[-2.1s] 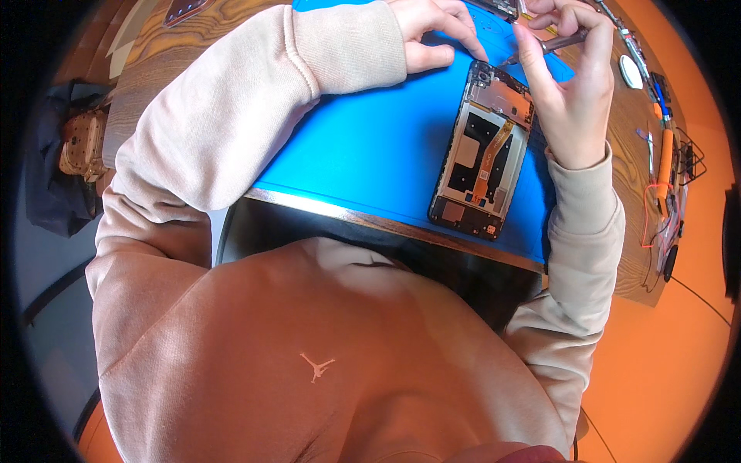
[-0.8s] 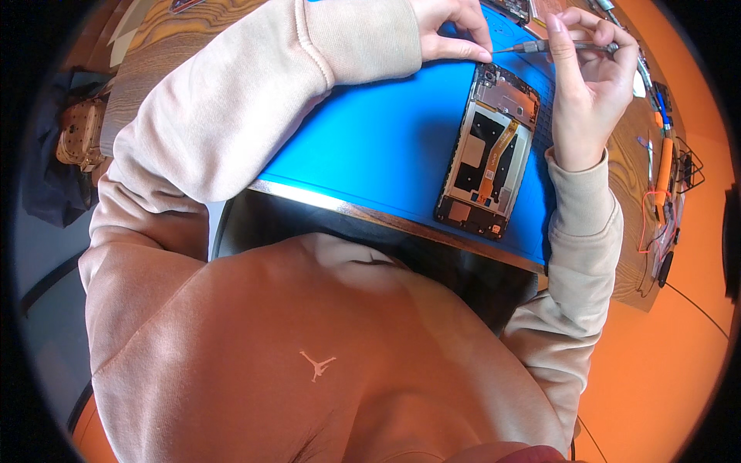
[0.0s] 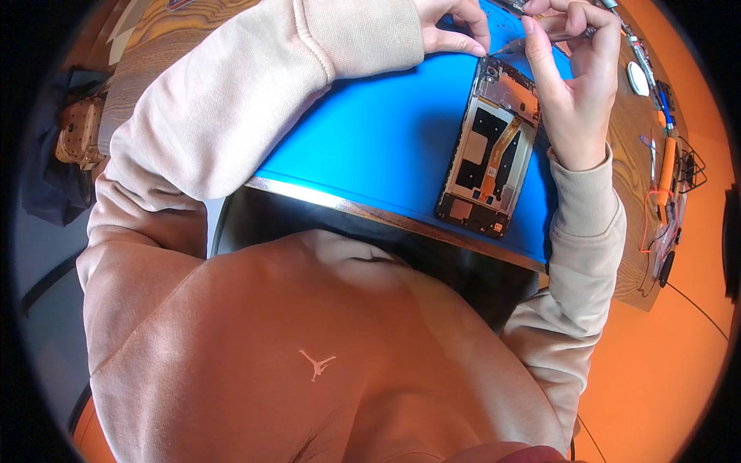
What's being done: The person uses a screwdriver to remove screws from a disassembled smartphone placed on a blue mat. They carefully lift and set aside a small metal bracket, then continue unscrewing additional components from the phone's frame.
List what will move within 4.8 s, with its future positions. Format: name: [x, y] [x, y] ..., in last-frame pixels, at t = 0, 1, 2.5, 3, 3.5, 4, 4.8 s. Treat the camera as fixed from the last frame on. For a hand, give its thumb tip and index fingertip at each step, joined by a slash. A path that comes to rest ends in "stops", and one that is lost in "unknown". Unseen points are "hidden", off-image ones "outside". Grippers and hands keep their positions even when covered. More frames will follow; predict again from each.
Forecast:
gray precision screwdriver: [542, 41] [541, 38] [542, 35] [540, 31] [530, 44] [535, 51] [531, 55]
left hand: [478, 55]/[475, 42] [476, 52]/[477, 40] [468, 55]/[470, 46] [469, 58]/[472, 50] [466, 55]/[470, 47] [461, 52]/[461, 43] [464, 49]/[471, 42]
right hand: [521, 27]/[560, 29] [530, 39]/[555, 26] [525, 36]/[549, 16] [512, 26]/[541, 14] [535, 41]/[559, 24] [509, 42]/[545, 42] [507, 40]/[544, 42]

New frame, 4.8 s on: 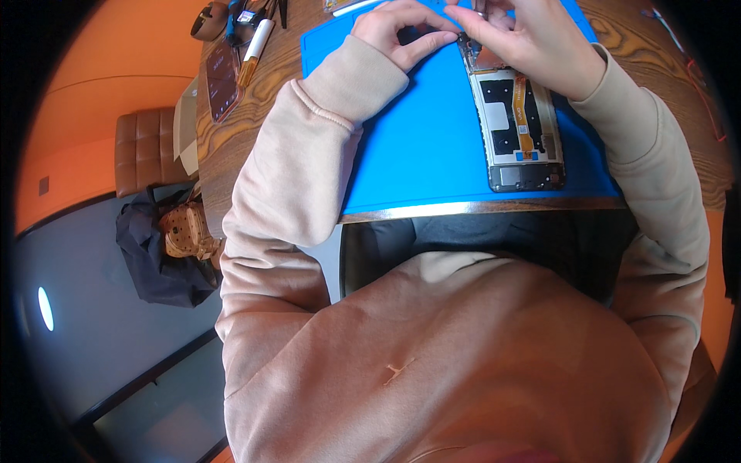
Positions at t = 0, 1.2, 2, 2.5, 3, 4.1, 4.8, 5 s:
gray precision screwdriver: [478, 12] [481, 19] [477, 20] [476, 28] [475, 17] [478, 18] outside outside
left hand: [446, 41]/[447, 31] [447, 41]/[451, 33] [449, 40]/[456, 31] [437, 44]/[442, 37] [438, 45]/[439, 35] [450, 61]/[452, 58] outside outside
right hand: [454, 14]/outside [473, 30]/[472, 5] [462, 29]/[459, 5] [460, 29]/[461, 2] [454, 23]/outside outside unknown

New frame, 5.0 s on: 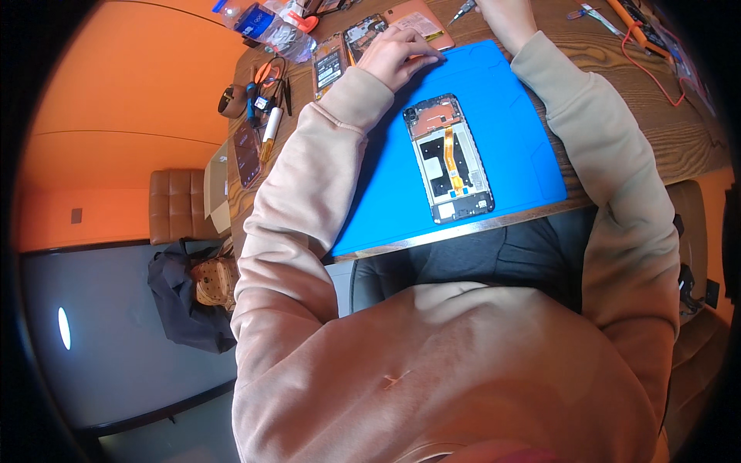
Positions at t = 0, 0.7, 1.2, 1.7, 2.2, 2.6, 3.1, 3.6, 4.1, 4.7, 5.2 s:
gray precision screwdriver: [467, 8] [467, 55] [468, 65] [464, 73] [486, 74] [492, 72] [492, 73] [492, 74] [480, 34] [476, 37] hidden
small metal bracket plate: [433, 115] [435, 113] [434, 115] [387, 118] [373, 119] [364, 126] [368, 133] [370, 135] [358, 130] [326, 109] [319, 109]
left hand: [433, 63]/[439, 56] [433, 141]/[415, 97] [432, 134]/[415, 96] [389, 137]/[372, 104] [380, 136]/[369, 104] [357, 136]/[363, 123] [371, 158]/[367, 125] [370, 153]/[362, 122] [366, 149]/[353, 123] [320, 122]/[331, 106] [300, 101]/[339, 90]
right hand: outside [433, 22]/[431, 23] [430, 31]/[421, 29] [425, 48]/[417, 53] [480, 105]/[483, 95] [482, 99]/[487, 93] [478, 99]/[489, 94] [479, 95]/[488, 91] [457, 50]/[462, 50] [454, 50]/[456, 45] [380, 125]/[371, 118]

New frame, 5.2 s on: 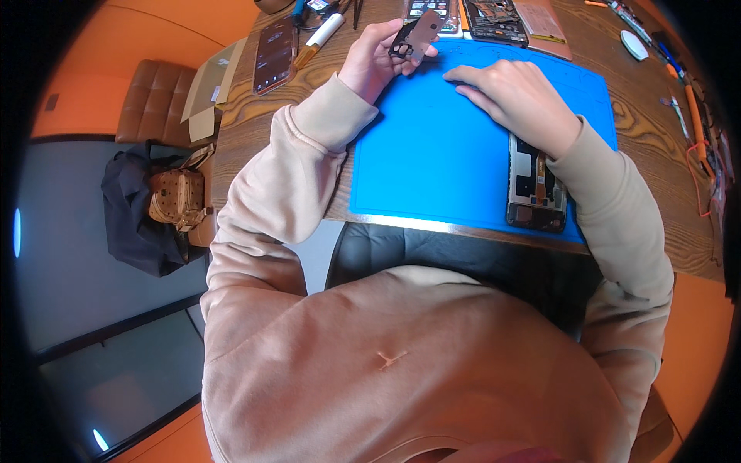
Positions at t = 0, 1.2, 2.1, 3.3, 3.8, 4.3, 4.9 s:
gray precision screwdriver: hidden hidden [481, 81] [469, 85] [448, 104] [508, 77] [564, 59]
small metal bracket plate: [417, 36] [425, 25] [428, 29] [424, 31] [421, 32] [402, 39] [397, 40]
left hand: [391, 18]/[431, 30] [393, 15]/[436, 29] [395, 11]/[439, 24] [386, 12]/[437, 23] [383, 13]/[435, 30] [363, 13]/[409, 28] [363, 19]/[398, 31]
right hand: [464, 88]/[455, 76] [480, 88]/[471, 82] [458, 84]/[455, 73] [446, 91]/[447, 83] [434, 105]/[433, 95] [439, 87]/[443, 74] [547, 51]/[546, 39]

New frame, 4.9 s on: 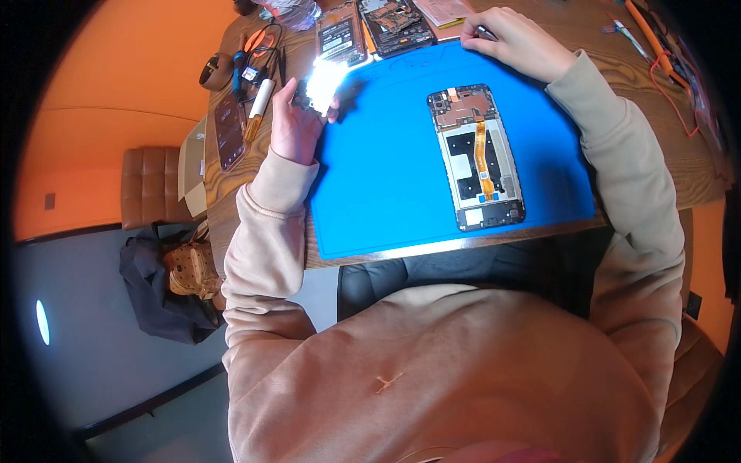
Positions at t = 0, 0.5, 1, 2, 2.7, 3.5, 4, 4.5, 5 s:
gray precision screwdriver: [486, 34] [480, 32] [483, 27] hidden hidden hidden [455, 37] [477, 47] [465, 54]
disassembled smartphone with orange flex cable: [476, 156] [476, 156] [476, 156] [476, 156] [476, 156] [475, 152] [415, 126] [422, 134] [425, 134]
small metal bracket plate: [323, 84] [341, 93] [347, 97] hidden hidden hidden hidden hidden hidden
left hand: [285, 78]/[322, 75] [311, 89]/[348, 96] [319, 95]/[355, 100] [363, 91]/[388, 88] [377, 110]/[389, 91] [477, 197]/[487, 112] [428, 163]/[402, 101] [430, 173]/[428, 105] [428, 175]/[428, 105]
right hand: [465, 34]/[462, 22] [465, 41]/[470, 34] [467, 41]/[471, 36] outside [510, 17]/[518, 13] outside [442, 34]/[429, 14] [456, 47]/[454, 17] [442, 50]/[448, 28]

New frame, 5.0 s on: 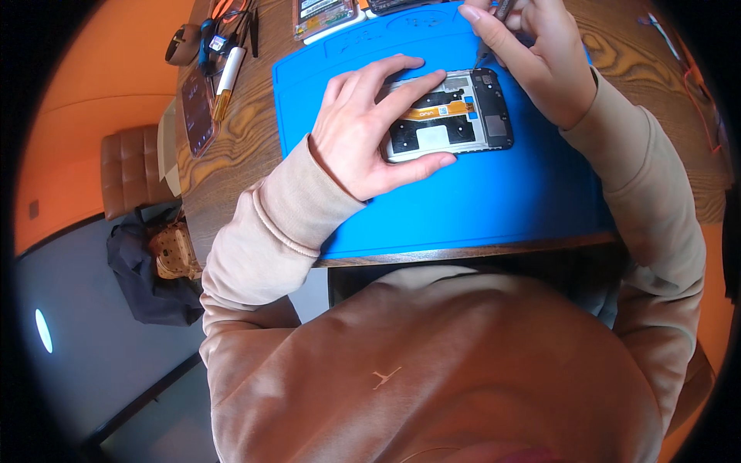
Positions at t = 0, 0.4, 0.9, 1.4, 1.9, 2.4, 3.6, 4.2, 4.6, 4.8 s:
gray precision screwdriver: [497, 20] [485, 21] [482, 20] [484, 25] [487, 22] [494, 23] [509, 45] [497, 68] [505, 18] [510, 19]
right hand: [465, 11]/outside [452, 31]/outside [469, 22]/outside [470, 27]/outside [481, 24]/outside [475, 20]/outside [476, 67]/[481, 64] [483, 70]/[479, 60] outside [482, 9]/outside

